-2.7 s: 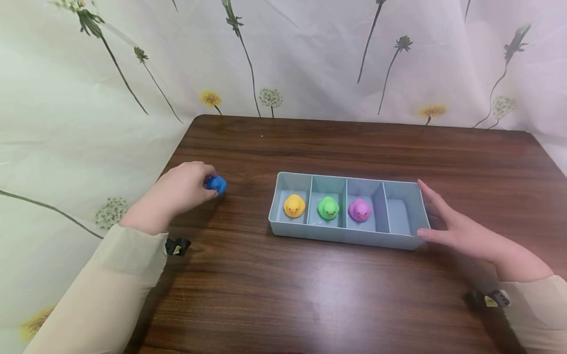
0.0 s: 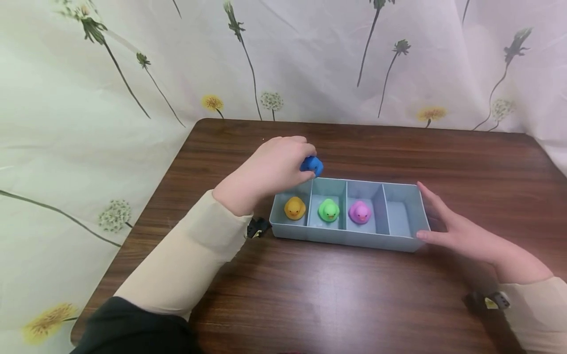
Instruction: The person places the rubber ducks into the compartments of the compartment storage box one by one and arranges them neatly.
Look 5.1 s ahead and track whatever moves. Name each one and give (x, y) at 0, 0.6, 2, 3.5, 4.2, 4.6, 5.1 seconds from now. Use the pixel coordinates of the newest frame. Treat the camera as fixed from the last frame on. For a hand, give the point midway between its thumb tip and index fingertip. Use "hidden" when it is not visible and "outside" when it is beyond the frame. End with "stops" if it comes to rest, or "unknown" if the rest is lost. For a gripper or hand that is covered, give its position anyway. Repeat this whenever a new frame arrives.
blue rubber duck: (312, 166) (334, 169) (375, 181) (408, 198) (414, 206) (414, 208) (412, 212)
left hand: (301, 170) (322, 174) (364, 185) (397, 201) (401, 211) stops

